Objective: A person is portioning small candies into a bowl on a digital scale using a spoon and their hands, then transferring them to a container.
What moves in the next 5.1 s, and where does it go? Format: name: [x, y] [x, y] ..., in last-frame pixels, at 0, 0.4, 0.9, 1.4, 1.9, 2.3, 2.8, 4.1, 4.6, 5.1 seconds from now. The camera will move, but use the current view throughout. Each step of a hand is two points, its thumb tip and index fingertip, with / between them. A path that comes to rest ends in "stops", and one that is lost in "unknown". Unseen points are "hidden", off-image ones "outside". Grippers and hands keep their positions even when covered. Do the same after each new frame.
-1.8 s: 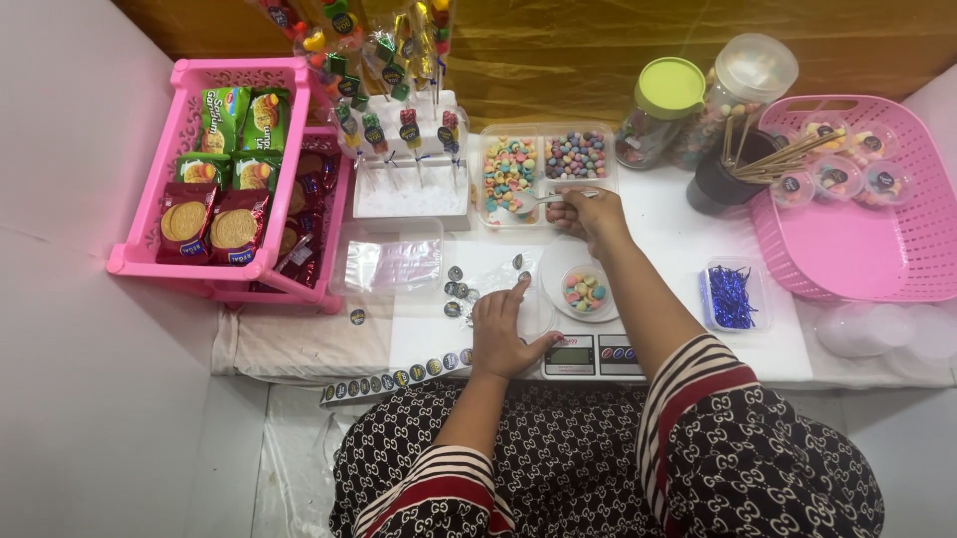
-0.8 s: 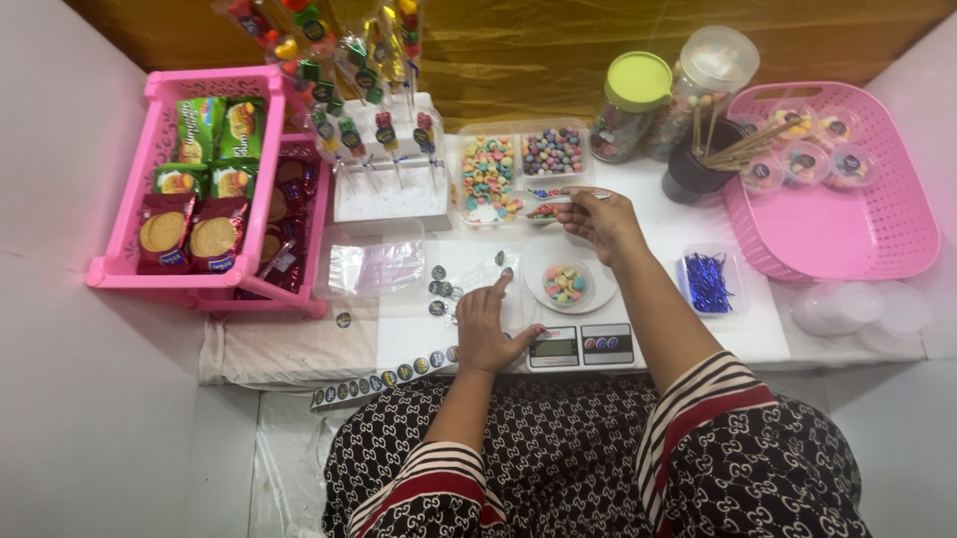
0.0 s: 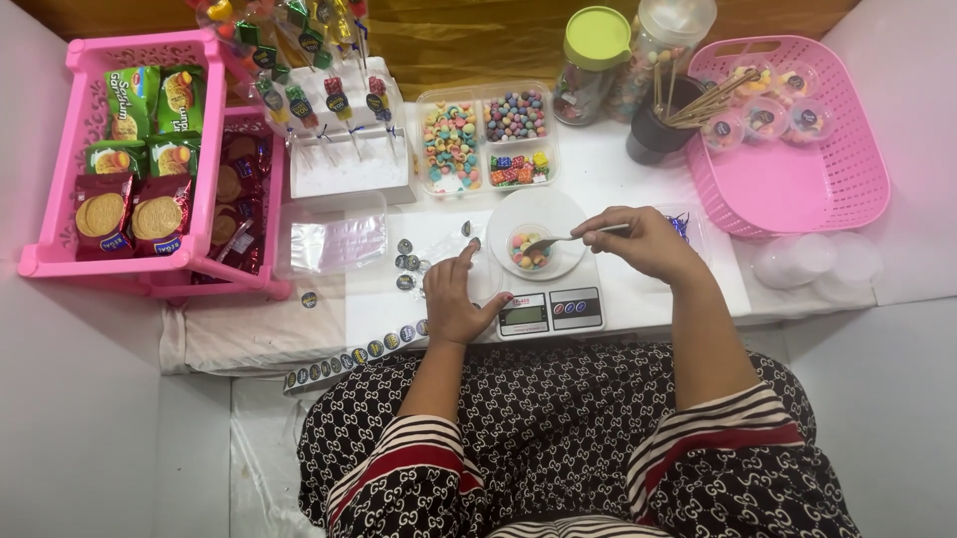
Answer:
metal spoon: [574, 238] [573, 238] [580, 225] [571, 240] [572, 229] [559, 239] [564, 245] [569, 232] [535, 186] [455, 163]
right hand: [585, 241]/[578, 233] [588, 237]/[581, 229] [594, 229]/[586, 221] [585, 242]/[578, 233] [585, 232]/[577, 225] [572, 245]/[563, 238] [577, 250]/[567, 245] [581, 235]/[573, 229] [544, 186]/[538, 179] [457, 166]/[448, 160]

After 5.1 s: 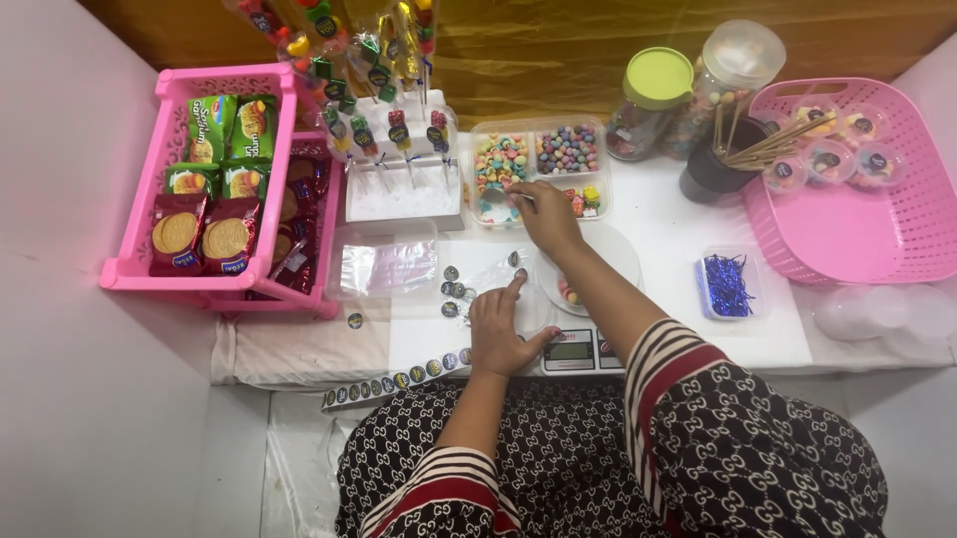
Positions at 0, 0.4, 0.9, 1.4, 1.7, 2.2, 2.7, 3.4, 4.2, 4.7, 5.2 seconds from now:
metal spoon: [511, 196] [517, 191] [526, 200] [516, 191] [510, 191] [523, 195] [544, 192] [632, 266] [622, 278] [616, 283] [626, 277]
right hand: [514, 199]/[505, 193] [526, 193]/[520, 187] [532, 196]/[523, 195] [523, 194]/[520, 191] [520, 193]/[517, 188] [531, 189]/[523, 188] [567, 186]/[560, 185] [648, 266]/[641, 259] [636, 284]/[625, 276] [626, 288]/[615, 278] [636, 282]/[625, 274]

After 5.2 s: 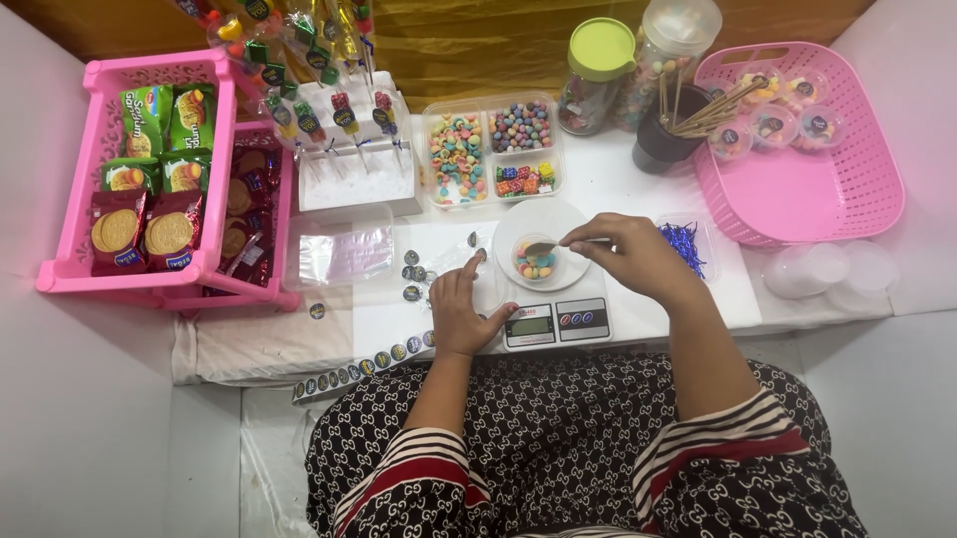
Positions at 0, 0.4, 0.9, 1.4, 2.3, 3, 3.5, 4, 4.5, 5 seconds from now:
metal spoon: [567, 244] [562, 241] [562, 245] [563, 241] [491, 176] [453, 165] [450, 171] [463, 175] [475, 168] [534, 202]
right hand: [576, 247]/[566, 240] [573, 246]/[563, 239] [572, 245]/[564, 238] [572, 241]/[566, 235] [495, 175]/[492, 168] [459, 163]/[452, 158] [455, 171]/[449, 165] [467, 165]/[464, 166] [487, 156]/[482, 158] [556, 185]/[547, 189]

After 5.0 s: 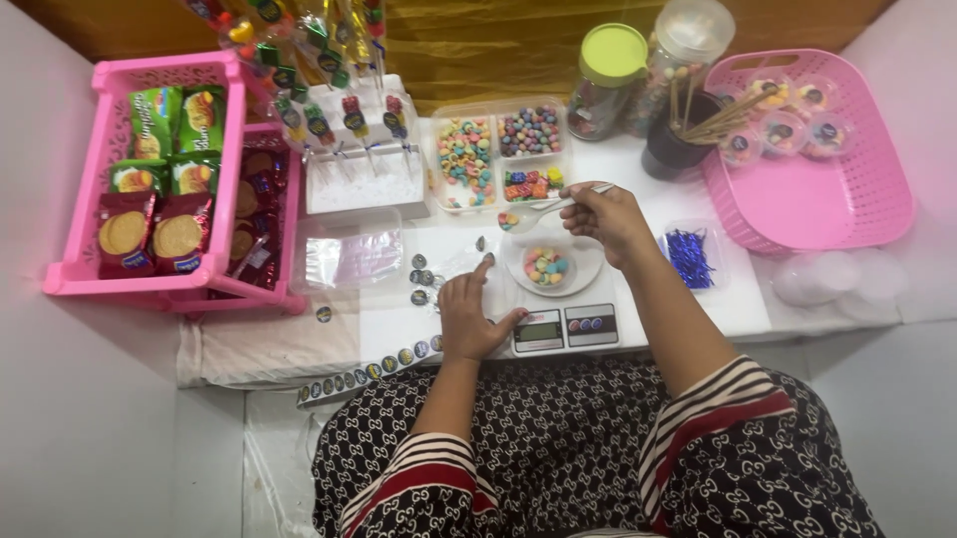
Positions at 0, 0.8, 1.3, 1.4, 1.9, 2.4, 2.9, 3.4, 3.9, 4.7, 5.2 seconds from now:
metal spoon: [552, 208] [590, 244] [573, 257] [574, 257] [586, 250] [586, 249] [586, 260] [598, 254] [581, 232] [472, 179] [479, 183]
right hand: [574, 191]/[565, 195] [605, 245]/[595, 239] [586, 257]/[576, 251] [586, 254]/[578, 249] [599, 248]/[592, 243] [597, 253]/[590, 247] [595, 261]/[588, 255] [610, 255]/[603, 250] [592, 229]/[589, 223] [477, 169]/[475, 167] [488, 169]/[487, 172]

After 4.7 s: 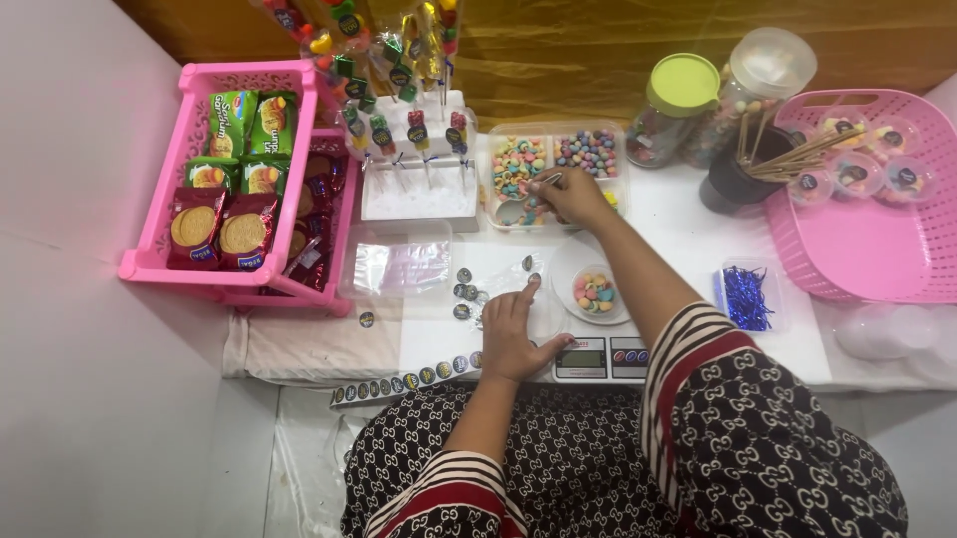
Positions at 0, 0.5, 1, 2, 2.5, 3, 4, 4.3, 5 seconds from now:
metal spoon: [528, 197] [534, 201] [545, 193] [657, 277] [660, 294] [663, 299] [651, 314] [659, 298] [652, 293]
right hand: [535, 187]/[533, 185] [545, 189]/[542, 191] [563, 180]/[561, 189] [672, 263]/[663, 263] [668, 289]/[660, 282] [670, 293]/[662, 287] [656, 311]/[644, 304] [657, 301]/[646, 293] [655, 295]/[644, 288]

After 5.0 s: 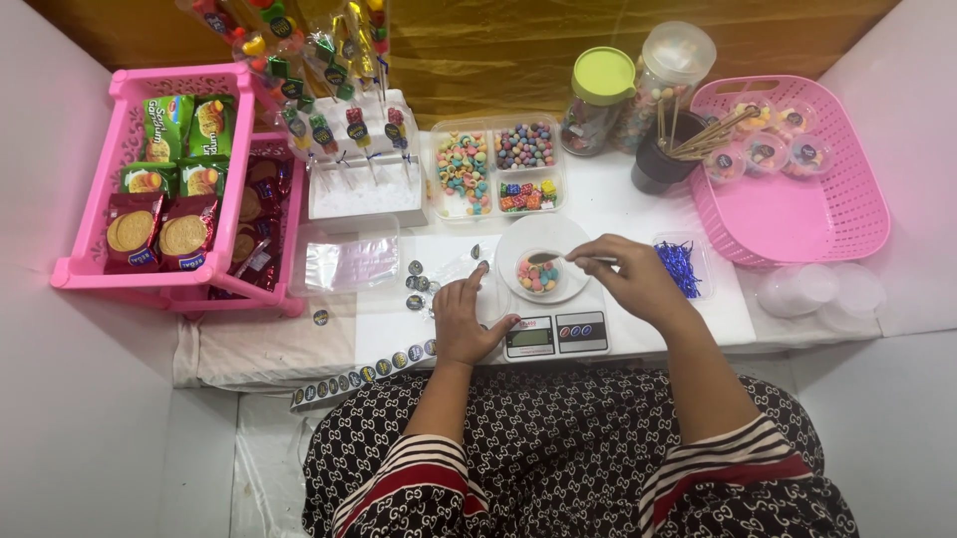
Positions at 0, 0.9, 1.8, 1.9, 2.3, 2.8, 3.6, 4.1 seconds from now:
metal spoon: [570, 257] [485, 200] [497, 214] stops
small clear plastic lid: hidden hidden [495, 299] [495, 299] [495, 299] [495, 299] [505, 277] [531, 264]
left hand: [521, 317]/[484, 267] [522, 315]/[482, 261] [471, 317]/[434, 261] [433, 307]/[416, 255] [408, 306]/[407, 258] [465, 299]/[447, 298] [499, 274]/[502, 261] [543, 287]/[510, 250]
right hand: [580, 263]/[570, 258] [497, 208]/[489, 195] [569, 291]/[571, 255] [565, 291]/[568, 263] [491, 369]/[479, 347] [538, 285]/[546, 247] [540, 286]/[558, 239] [555, 280]/[556, 260]

